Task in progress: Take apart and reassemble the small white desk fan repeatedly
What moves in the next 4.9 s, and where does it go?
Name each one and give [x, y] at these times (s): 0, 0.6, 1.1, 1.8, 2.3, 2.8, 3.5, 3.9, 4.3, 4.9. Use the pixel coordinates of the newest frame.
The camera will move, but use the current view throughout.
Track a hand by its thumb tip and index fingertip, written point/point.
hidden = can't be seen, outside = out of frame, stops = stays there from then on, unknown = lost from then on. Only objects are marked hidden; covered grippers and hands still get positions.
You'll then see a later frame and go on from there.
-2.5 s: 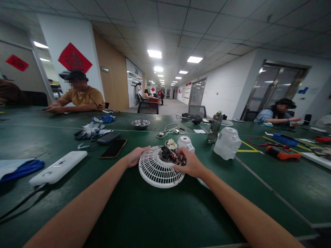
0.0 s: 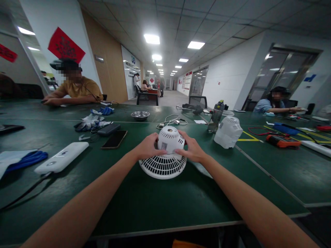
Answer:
white fan grille with motor: [163, 161] [162, 161] [162, 161] [167, 161] [167, 159] [168, 154] [165, 146] [167, 141] [169, 144] [164, 142]
white vented motor cover: [170, 141] [170, 141] [169, 141] [170, 142] [170, 142] [173, 139] [178, 132] [181, 139] [199, 129] [202, 137]
right hand: [176, 150]/[175, 130] [176, 147]/[176, 130] [175, 152]/[175, 130] [179, 156]/[174, 131] [178, 156]/[173, 132] [183, 148]/[180, 127] [179, 142]/[185, 127] [181, 137]/[171, 142] [198, 135]/[203, 126] [222, 131]/[238, 123]

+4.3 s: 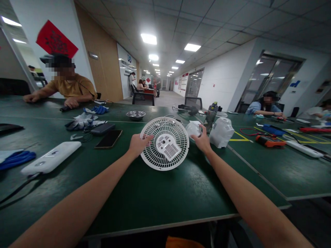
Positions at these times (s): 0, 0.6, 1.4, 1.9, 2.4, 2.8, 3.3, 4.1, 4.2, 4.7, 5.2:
white vented motor cover: [194, 130] [197, 137] [197, 137] hidden hidden hidden hidden hidden hidden hidden hidden
translucent white plastic container: [221, 132] [222, 131] [211, 120] [210, 126] [213, 128] stops
right hand: [193, 135]/[197, 126] [216, 131]/[230, 124] [205, 128]/[216, 124] [209, 130]/[219, 126] [213, 127]/[224, 124] [216, 127]/[225, 124] [214, 127]/[226, 125] [215, 127]/[227, 124] stops

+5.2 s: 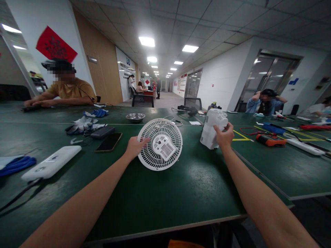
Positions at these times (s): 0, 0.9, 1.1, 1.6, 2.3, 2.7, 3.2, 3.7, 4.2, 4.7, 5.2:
white fan grille with motor: [160, 144] [160, 144] [159, 144] [159, 143] [160, 149] [160, 156] [160, 155] [160, 156] [160, 156] [159, 162] [158, 162]
white vented motor cover: hidden [184, 134] [184, 136] [182, 135] [182, 135] [178, 135] [183, 134] [172, 129] [167, 141] [166, 143] [165, 143]
left hand: [150, 139]/[148, 140] [150, 139]/[148, 140] [150, 139]/[148, 141] [149, 139]/[145, 138] [137, 131]/[146, 141] [149, 138]/[149, 143] [148, 139]/[146, 146] [148, 139]/[147, 145] [150, 141]/[152, 135] [162, 153]/[160, 142] [162, 154]/[160, 143]
right hand: [215, 126]/[226, 122] [182, 140]/[189, 136] [182, 143]/[190, 139] [174, 139]/[167, 148] [173, 146]/[175, 132] [178, 141]/[179, 131] [187, 135]/[189, 130] [178, 137]/[181, 125] [172, 151]/[174, 129] [172, 152]/[172, 132] [170, 152]/[171, 131]

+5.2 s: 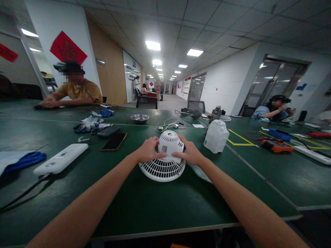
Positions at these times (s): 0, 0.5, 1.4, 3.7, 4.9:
white fan grille with motor: [162, 163] [163, 162] [167, 163] [168, 147] [161, 145]
white vented motor cover: [170, 145] [171, 145] [171, 148] hidden [196, 141]
left hand: [166, 155]/[164, 145] [164, 153]/[165, 139] [168, 164]/[169, 132] [157, 138]/[156, 139] [153, 139]/[151, 141]
right hand: [174, 153]/[175, 133] [174, 156]/[176, 132] [177, 159]/[174, 136] unknown

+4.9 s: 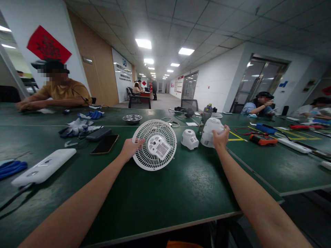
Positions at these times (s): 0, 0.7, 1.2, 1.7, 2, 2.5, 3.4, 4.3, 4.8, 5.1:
white vented motor cover: [190, 139] [190, 139] hidden hidden hidden hidden hidden [178, 140] [176, 139] [174, 137]
translucent white plastic container: [212, 133] [208, 128] [192, 129] [208, 128] [209, 128] [209, 128] [210, 127] [207, 132] stops
right hand: [214, 130]/[225, 124] [204, 133]/[214, 131] [190, 134]/[199, 130] [205, 132]/[216, 129] [208, 130]/[221, 126] [210, 128]/[222, 124] [210, 126]/[225, 119] [179, 146]/[183, 139] [176, 141]/[181, 148] [175, 145]/[172, 147]

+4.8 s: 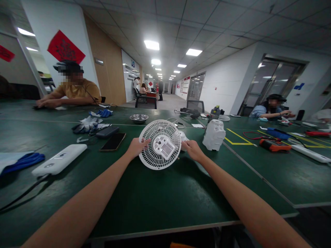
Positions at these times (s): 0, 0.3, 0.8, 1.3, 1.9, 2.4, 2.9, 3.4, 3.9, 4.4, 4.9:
white fan grille with motor: [160, 145] [160, 145] [160, 144] [160, 144] [161, 144] [162, 143] [164, 142] [160, 148] [159, 151] stops
right hand: [181, 142]/[186, 149] [181, 146]/[178, 149] [178, 154]/[176, 156] [172, 156]/[172, 160] [175, 158]/[176, 161] [177, 157]/[175, 158] [179, 150]/[178, 147] [181, 148]/[176, 146] [180, 151]/[178, 149] stops

